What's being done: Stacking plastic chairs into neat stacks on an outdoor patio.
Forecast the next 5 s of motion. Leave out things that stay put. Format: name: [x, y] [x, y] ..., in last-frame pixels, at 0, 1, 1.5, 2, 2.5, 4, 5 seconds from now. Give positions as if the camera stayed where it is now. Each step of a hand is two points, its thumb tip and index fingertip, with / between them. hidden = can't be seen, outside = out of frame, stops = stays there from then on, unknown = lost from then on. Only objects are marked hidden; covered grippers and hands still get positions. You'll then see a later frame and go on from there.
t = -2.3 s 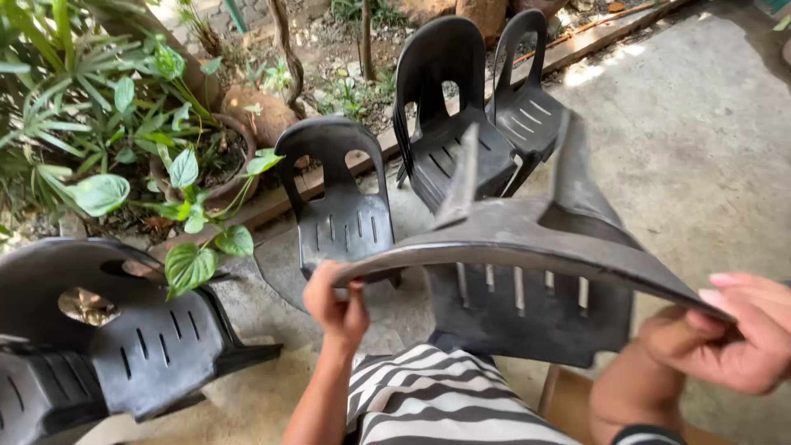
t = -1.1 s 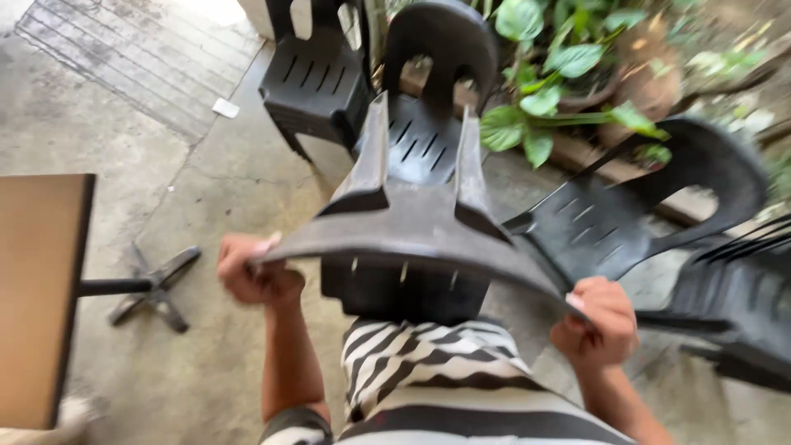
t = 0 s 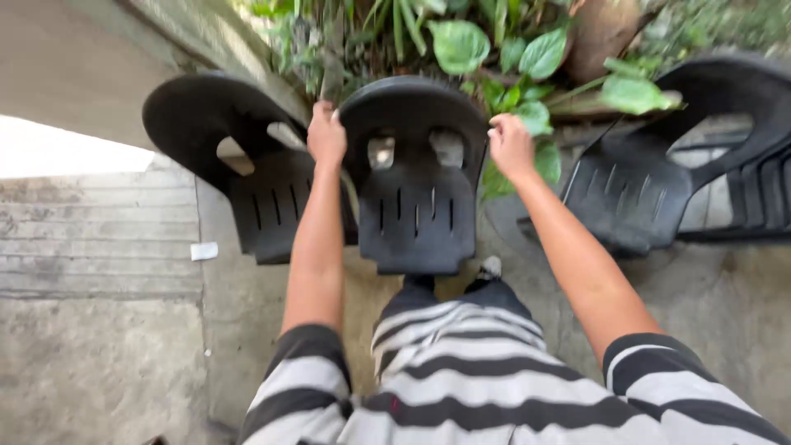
black plastic chair with slotted seat: [649, 173] [649, 173] [649, 173] [649, 173] [661, 165] [708, 203] [667, 394]
left hand: [334, 113]/[330, 108] [513, 180]/[515, 159] [615, 224]/[601, 203] [709, 184]/[691, 149] [693, 97]/[671, 69] [781, 161]/[775, 156] outside
right hand: [490, 131]/[492, 125] [586, 296]/[623, 296] [697, 316]/[749, 316] [776, 232]/outside [781, 147]/outside outside outside

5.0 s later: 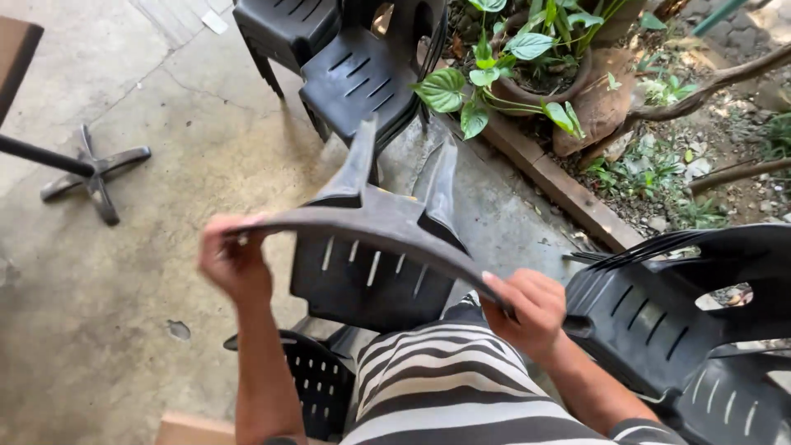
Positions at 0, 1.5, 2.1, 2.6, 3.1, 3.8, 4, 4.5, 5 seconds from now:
black plastic chair with slotted seat: [377, 247] [319, 87] [364, 64] [390, 70] stops
left hand: [273, 215]/[250, 225] outside outside outside [396, 119]/[416, 95] [422, 301]/[450, 304] [418, 331]/[445, 341] [350, 306]/[373, 318] [330, 330]/[353, 331]
right hand: [485, 279]/[479, 278] outside outside [419, 13]/outside [419, 132]/[450, 129] [417, 340]/[439, 364] [387, 364]/[401, 396] [301, 324]/[294, 358] [279, 325]/[279, 355]

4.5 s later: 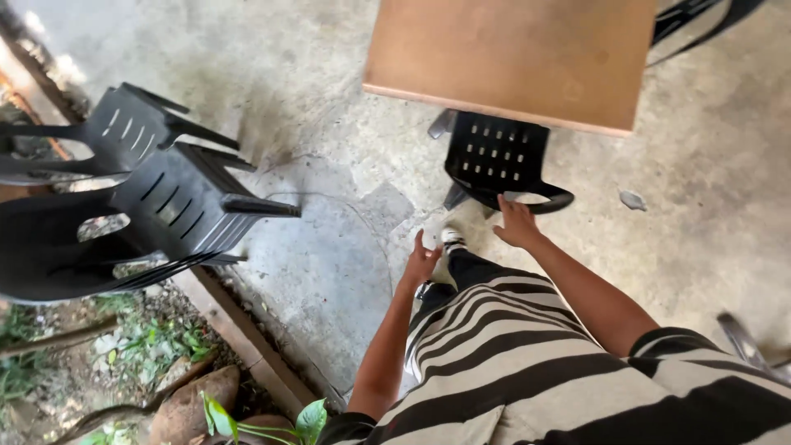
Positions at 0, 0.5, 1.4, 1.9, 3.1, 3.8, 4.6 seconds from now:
black plastic chair with perforated seat: [498, 161] [515, 170] [524, 170] [496, 223] [319, 391] [328, 363] [328, 363]
left hand: [441, 247]/[421, 232] [463, 222]/[443, 218] [494, 214]/[491, 224] [455, 245]/[448, 256] [290, 428]/[294, 436] [253, 367]/[246, 382] [305, 325]/[307, 303]
right hand: [493, 227]/[500, 195] [517, 227]/[517, 197] [560, 225]/[547, 205] [485, 223]/[461, 190] [291, 356]/[280, 358] [229, 349]/[204, 351] [304, 286]/[285, 262]

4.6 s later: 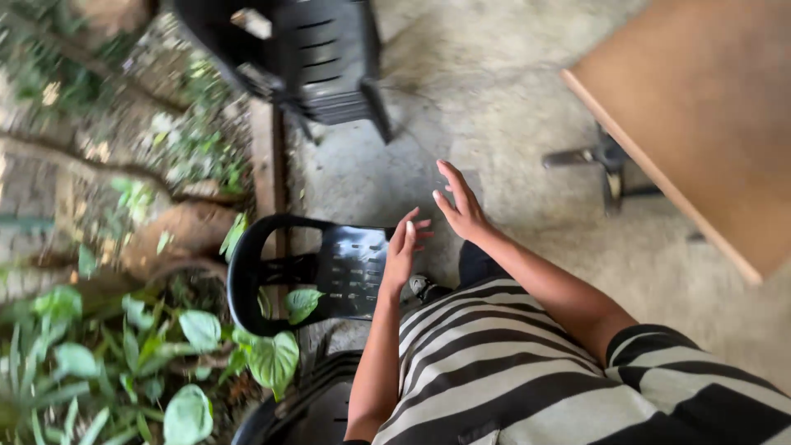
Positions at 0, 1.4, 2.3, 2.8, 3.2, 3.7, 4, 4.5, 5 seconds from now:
left hand: [408, 225]/[416, 210] outside outside outside outside outside outside outside outside
right hand: [436, 194]/[439, 163] outside outside outside outside outside outside outside outside

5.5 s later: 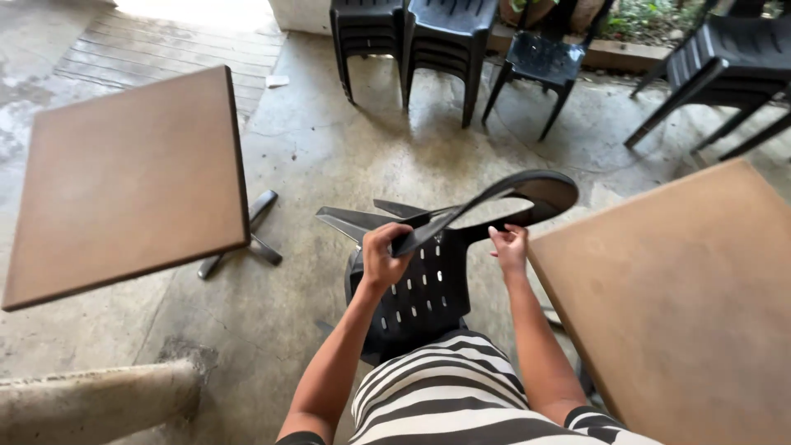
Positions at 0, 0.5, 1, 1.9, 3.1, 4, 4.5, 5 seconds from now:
black plastic chair with perforated seat: [426, 272] [480, 85] [538, 30] outside [557, 5] [559, 11] stops
left hand: [415, 246]/[416, 235] [448, 79]/[446, 77] outside outside outside outside outside [763, 7]/[766, 12]
right hand: [490, 228]/[507, 226] [519, 101]/[542, 86] [611, 19]/[602, 32] outside outside/[607, 6] [599, 7]/[602, 12] outside outside

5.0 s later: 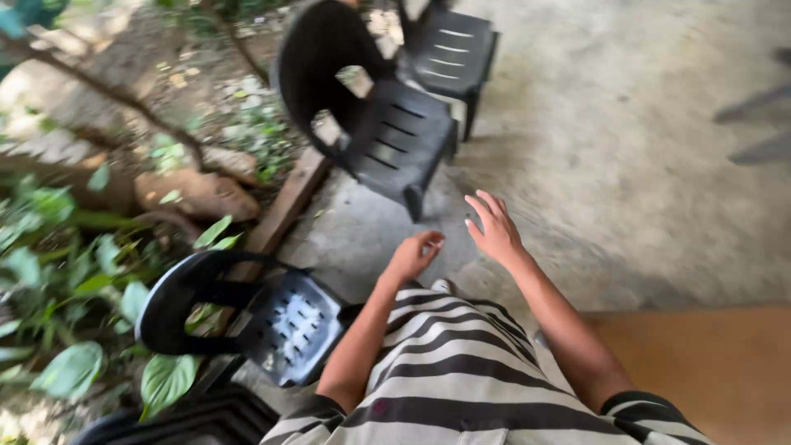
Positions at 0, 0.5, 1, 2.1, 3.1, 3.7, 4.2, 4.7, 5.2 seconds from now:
left hand: [437, 247]/[441, 238] [511, 195]/[511, 195] [641, 89]/[645, 95] outside outside outside outside outside outside
right hand: [470, 224]/[467, 199] [544, 222]/[557, 197] [656, 166]/[683, 154] outside outside outside outside outside outside

